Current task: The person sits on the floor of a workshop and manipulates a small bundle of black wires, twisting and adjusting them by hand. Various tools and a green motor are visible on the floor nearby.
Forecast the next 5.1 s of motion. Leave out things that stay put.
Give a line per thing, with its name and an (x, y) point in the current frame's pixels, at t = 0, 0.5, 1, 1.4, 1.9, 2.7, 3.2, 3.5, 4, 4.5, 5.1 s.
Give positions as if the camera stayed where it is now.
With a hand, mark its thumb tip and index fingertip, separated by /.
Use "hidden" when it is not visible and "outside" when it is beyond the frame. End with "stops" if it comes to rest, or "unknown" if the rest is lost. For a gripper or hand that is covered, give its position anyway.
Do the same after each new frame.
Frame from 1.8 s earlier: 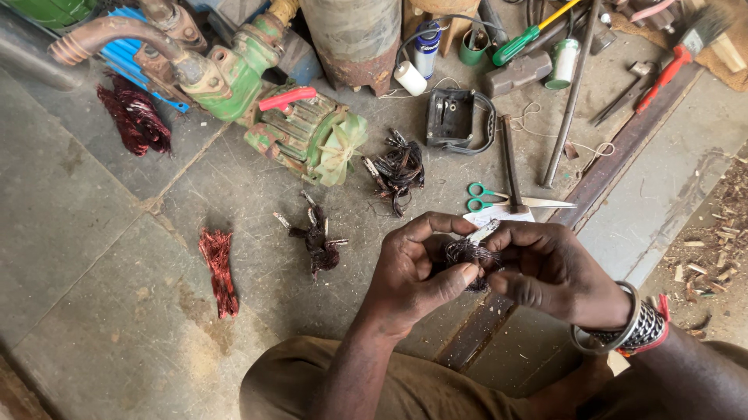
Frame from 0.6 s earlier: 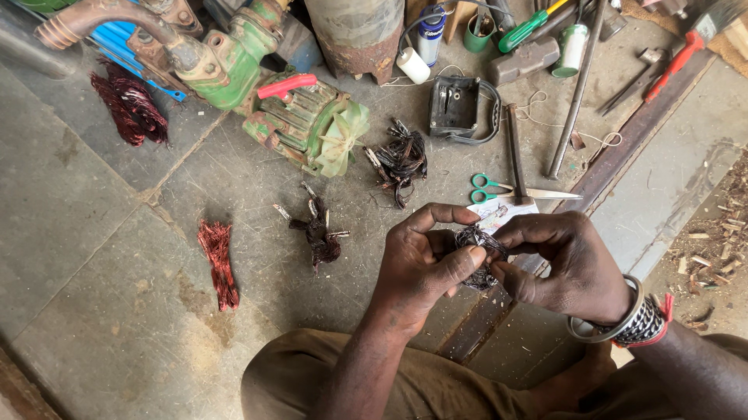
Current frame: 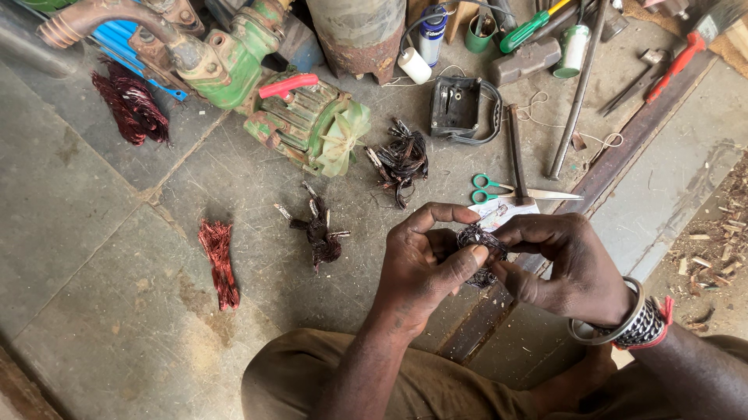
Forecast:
dark wire bundle with white insulation: (480, 251) (481, 250) (482, 249) (482, 248) (482, 249) (481, 249) (482, 248) (483, 250) (490, 270) (497, 261) (496, 255)
left hand: (480, 253)/(473, 219) (481, 251)/(474, 219) (484, 250)/(477, 220) (484, 249)/(476, 218) (484, 250)/(475, 218) (484, 251)/(475, 218) (484, 251)/(475, 218) (483, 252)/(477, 218) (482, 257)/(492, 242) (481, 266)/(493, 234) (478, 256)/(489, 232)
right hand: (506, 276)/(490, 250) (508, 272)/(492, 253) (511, 270)/(493, 249) (511, 268)/(493, 249) (506, 272)/(488, 244) (506, 271)/(487, 243) (505, 272)/(489, 248) (511, 267)/(494, 249) (538, 281)/(491, 264) (516, 269)/(490, 251) (510, 263)/(487, 255)

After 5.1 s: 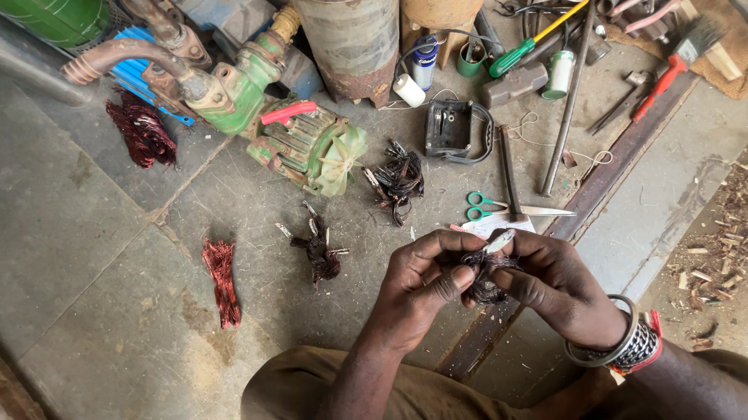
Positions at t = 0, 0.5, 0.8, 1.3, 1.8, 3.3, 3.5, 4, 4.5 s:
left hand: (469, 272)/(480, 248) (464, 272)/(479, 248) (466, 270)/(480, 247) (468, 271)/(478, 247) (465, 269)/(474, 244) (469, 267)/(479, 246) (473, 273)/(486, 254) (460, 260)/(464, 225) (472, 262)/(478, 234)
right hand: (501, 278)/(480, 270) (506, 288)/(482, 273) (499, 292)/(482, 277) (495, 290)/(480, 277) (494, 284)/(477, 275) (520, 272)/(475, 255) (513, 294)/(477, 272) (499, 275)/(481, 261) (500, 270)/(478, 260)

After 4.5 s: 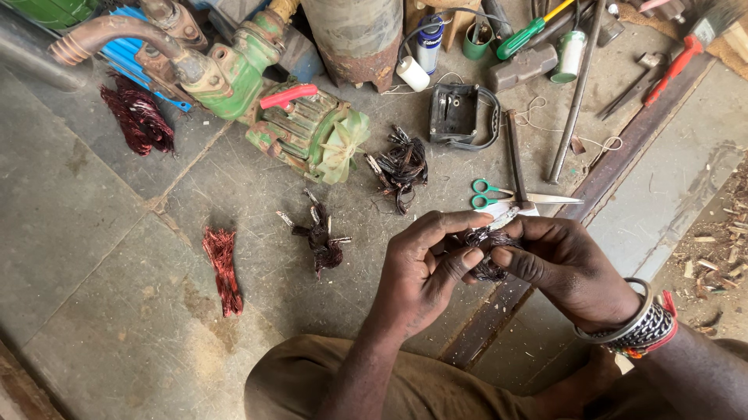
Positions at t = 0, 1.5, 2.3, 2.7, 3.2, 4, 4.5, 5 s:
dark wire bundle with white insulation: (483, 250) (488, 251) (480, 249) (481, 249) (484, 251) (501, 267) (489, 256) (486, 257)
left hand: (477, 250)/(482, 221) (468, 245)/(476, 221) (461, 240)/(471, 217) (465, 240)/(476, 219) (467, 244)/(477, 222) (481, 256)/(490, 207) (465, 244)/(462, 185) (473, 247)/(469, 189)
right hand: (504, 258)/(482, 248) (492, 263)/(473, 257) (499, 262)/(478, 253) (499, 258)/(479, 257) (501, 262)/(479, 256) (529, 265)/(497, 259) (508, 274)/(491, 259) (502, 284)/(492, 263)

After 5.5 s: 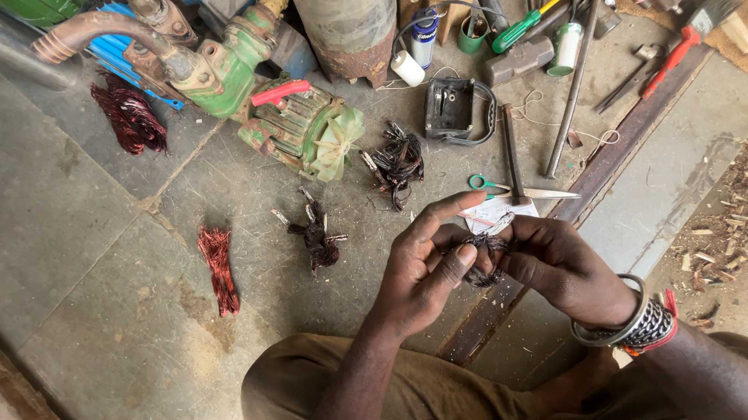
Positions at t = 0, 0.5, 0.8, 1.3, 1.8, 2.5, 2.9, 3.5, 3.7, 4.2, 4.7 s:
left hand: (473, 248)/(476, 195) (469, 243)/(475, 202) (468, 243)/(474, 202) (469, 245)/(474, 203) (469, 245)/(474, 203) (475, 251)/(473, 202) (467, 244)/(466, 196) (470, 245)/(468, 197) (476, 249)/(470, 198) (473, 254)/(470, 201) (470, 267)/(440, 173)
right hand: (503, 266)/(486, 258) (501, 268)/(485, 257) (501, 265)/(483, 256) (500, 265)/(483, 259) (501, 265)/(484, 258) (509, 268)/(488, 253) (504, 264)/(488, 256) (503, 265)/(488, 256) (503, 276)/(480, 258) (501, 276)/(477, 237) (500, 286)/(479, 231)

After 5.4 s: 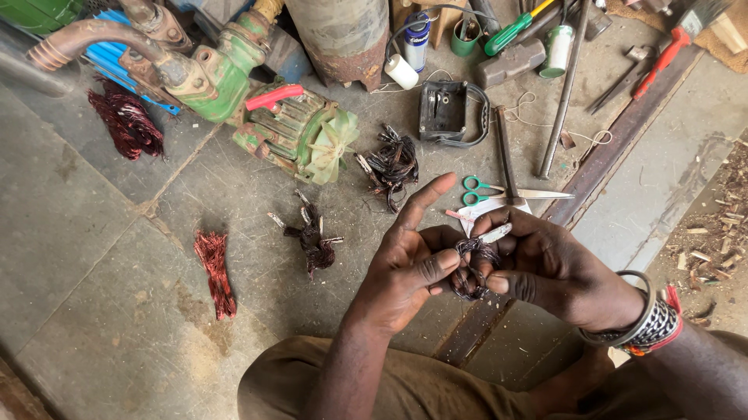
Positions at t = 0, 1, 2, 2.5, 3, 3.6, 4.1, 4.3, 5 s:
left hand: (456, 256)/(447, 179) (465, 263)/(452, 182) (464, 274)/(442, 173) (463, 277)/(423, 166) (471, 283)/(443, 168) (467, 282)/(448, 171) (463, 278)/(444, 174) stops
right hand: (489, 286)/(469, 236) (492, 292)/(477, 230) (489, 272)/(479, 222) (487, 271)/(475, 219) (490, 277)/(478, 218) (491, 282)/(479, 220) (491, 281)/(486, 225) (491, 283)/(488, 224) (491, 281)/(479, 225)

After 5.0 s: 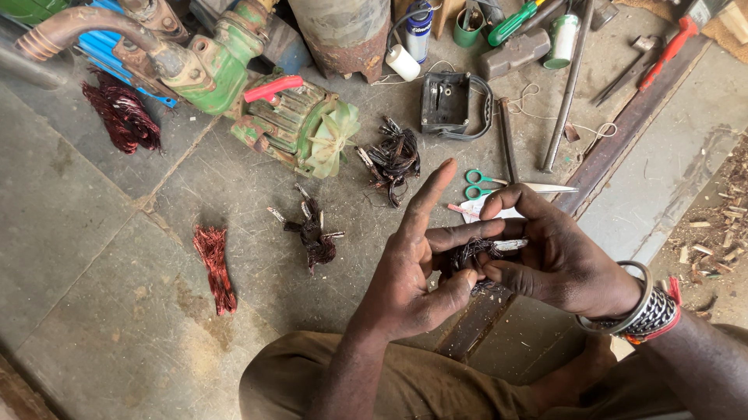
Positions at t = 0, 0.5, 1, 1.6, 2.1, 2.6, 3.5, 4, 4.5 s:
left hand: (467, 273)/(442, 165) (471, 277)/(447, 168) (473, 271)/(430, 160) (459, 264)/(408, 156) (469, 264)/(426, 160) stops

